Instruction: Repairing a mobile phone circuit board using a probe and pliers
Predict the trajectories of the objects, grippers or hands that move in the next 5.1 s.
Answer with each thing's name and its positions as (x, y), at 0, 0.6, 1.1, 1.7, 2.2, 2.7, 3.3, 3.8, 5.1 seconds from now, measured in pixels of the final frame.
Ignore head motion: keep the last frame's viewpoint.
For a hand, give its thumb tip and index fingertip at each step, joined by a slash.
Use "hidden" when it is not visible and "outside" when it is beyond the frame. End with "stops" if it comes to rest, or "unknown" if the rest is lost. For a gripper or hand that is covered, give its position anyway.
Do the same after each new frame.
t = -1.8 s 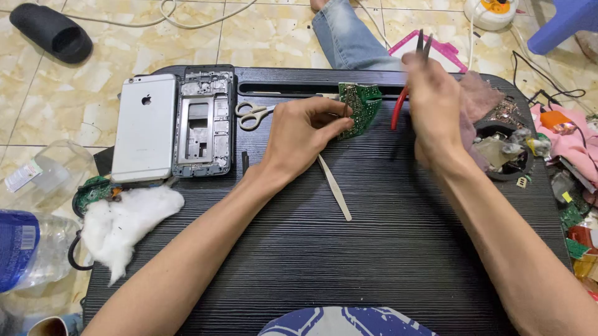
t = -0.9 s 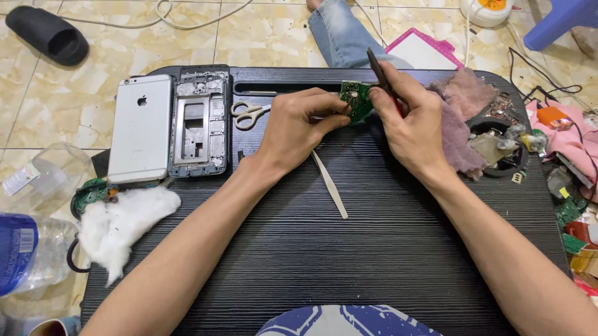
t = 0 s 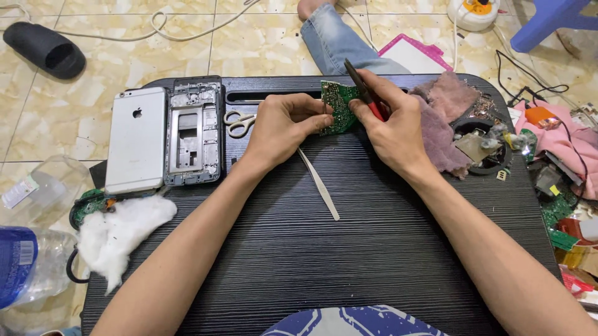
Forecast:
red-handled pliers: (368, 95) (375, 104) (361, 110) (351, 114) (349, 112) (353, 100) (338, 117) (382, 91) (396, 113)
left hand: (332, 122)/(332, 108) (330, 122)/(333, 111) (331, 124)/(333, 114) (331, 123)/(334, 115) (331, 124)/(332, 115) (332, 123)/(335, 115) (328, 128)/(332, 119) (330, 124)/(330, 106) (316, 91)/(318, 88)
right hand: (348, 105)/(353, 72) (363, 104)/(366, 77) (360, 111)/(354, 93) (347, 118)/(337, 104) (348, 113)/(337, 98) (357, 105)/(348, 89) (341, 121)/(331, 104) (382, 92)/(383, 67) (349, 106)/(358, 73)

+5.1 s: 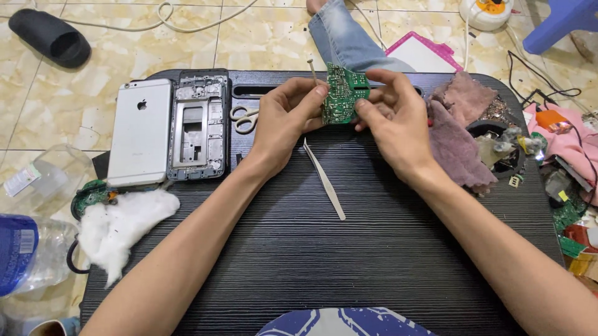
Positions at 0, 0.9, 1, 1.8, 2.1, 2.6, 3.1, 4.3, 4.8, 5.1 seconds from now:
green circuit board: (345, 95) (321, 98) (317, 96) (314, 95) (316, 93) (308, 88) (298, 87) (337, 116) (345, 109) (345, 111)
curved metal tweezers: (325, 180) (325, 180) (325, 180) (325, 180) (325, 180) (325, 180) (334, 150) (376, 103) (386, 101) (385, 101)
thin metal probe: (313, 72) hidden hidden (285, 91) (286, 90) hidden hidden (270, 123) (271, 108) (281, 115)
left hand: (325, 88)/(327, 84) (316, 87)/(320, 90) (312, 84)/(319, 86) (303, 83)/(310, 89) (305, 81)/(312, 88) (307, 76)/(308, 74) (288, 78)/(292, 80) (300, 125)/(291, 112) (295, 97)/(298, 93) (303, 102)/(303, 102)
right hand: (358, 103)/(369, 70) (344, 97)/(349, 80) (342, 107)/(343, 90) (317, 122)/(315, 124) (319, 120)/(319, 122) (323, 136)/(332, 130) (338, 152)/(338, 147) (352, 102)/(351, 110) (362, 99)/(360, 107) (361, 102)/(360, 109)

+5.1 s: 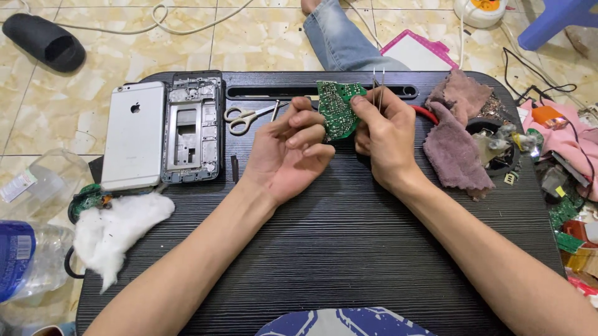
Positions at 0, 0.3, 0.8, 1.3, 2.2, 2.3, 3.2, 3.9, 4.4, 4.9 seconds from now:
green circuit board: (339, 109) (341, 108) (325, 102) (308, 100) (303, 104) (302, 107) (300, 109) (298, 108) stops
curved metal tweezers: (377, 98) (379, 98) (367, 98) (347, 98) (342, 114) (340, 113) (341, 114) (342, 108) (359, 94) (365, 114)
left hand: (297, 100)/(296, 101) (297, 101)/(299, 105) (323, 89)/(330, 84) (311, 100)/(289, 94) (309, 101)/(290, 93) (309, 100)/(292, 96) (304, 101)/(291, 92) (301, 101)/(287, 94) stops
right hand: (355, 100)/(354, 106) (358, 97)/(356, 105) (344, 97)/(340, 94) (355, 98)/(335, 97) (340, 113)/(336, 110) (340, 112)/(335, 111) (340, 113)/(339, 116) (343, 106)/(342, 109) (357, 94)/(356, 88) (366, 115)/(376, 114)

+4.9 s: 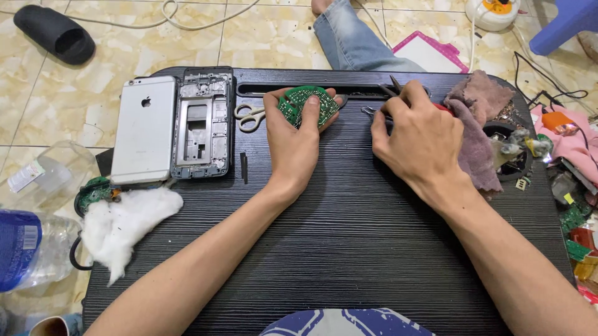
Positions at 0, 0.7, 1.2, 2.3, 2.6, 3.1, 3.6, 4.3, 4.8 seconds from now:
curved metal tweezers: (377, 115) (385, 93) (355, 114) (355, 111) (366, 108) (356, 111) stops
right hand: (379, 116)/(388, 116) (383, 96)/(387, 91) (351, 113)/(352, 111) (351, 109)/(354, 111) (360, 104)/(363, 105) (354, 108)/(349, 107) (356, 106)/(351, 107) (357, 106)/(355, 104) (355, 109)/(351, 108)

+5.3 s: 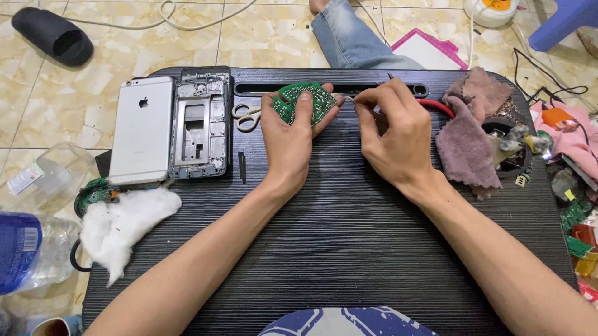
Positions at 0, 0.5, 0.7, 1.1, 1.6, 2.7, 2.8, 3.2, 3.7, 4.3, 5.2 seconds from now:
curved metal tweezers: (363, 105) (354, 109) (355, 109) (355, 109) (352, 112) (354, 109) (354, 108) (374, 102) (359, 109) (358, 108) (361, 105)
left hand: (307, 92)/(296, 91) (309, 94)/(298, 91) (310, 93)/(299, 90) (310, 94)/(299, 90) (309, 94)/(298, 92) (310, 93)/(299, 90) (309, 94)/(299, 89) (310, 96)/(297, 89) (311, 98)/(303, 77) (324, 107)/(317, 72) (321, 105)/(301, 75)
right hand: (361, 101)/(357, 101) (350, 105)/(347, 106) (352, 106)/(347, 107) (351, 105)/(346, 106) (347, 107)/(344, 110) (351, 105)/(346, 106) (350, 106)/(345, 105) (367, 95)/(362, 92) (352, 107)/(348, 99) (350, 105)/(345, 99) (360, 100)/(353, 99)

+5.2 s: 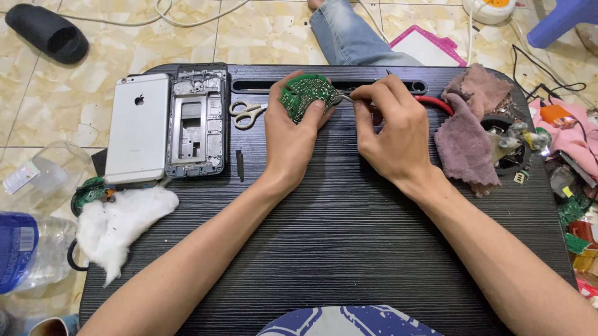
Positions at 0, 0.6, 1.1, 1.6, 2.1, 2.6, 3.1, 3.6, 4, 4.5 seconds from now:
curved metal tweezers: (361, 103) (359, 108) (346, 112) (339, 113) (336, 113) (341, 115) (344, 112) (348, 104) (353, 106) (345, 107)
left hand: (320, 103)/(299, 72) (316, 100)/(298, 75) (310, 100)/(299, 75) (304, 99)/(291, 79) (295, 95)/(294, 76) (294, 97)/(295, 79) (296, 95)/(295, 78) stops
right hand: (360, 98)/(353, 97) (353, 107)/(348, 99) (345, 110)/(345, 108) (352, 121)/(337, 113) (349, 116)/(332, 114) (343, 115)/(334, 112) (345, 110)/(339, 109) (353, 103)/(343, 102) (353, 105)/(347, 100) (349, 107)/(341, 107)

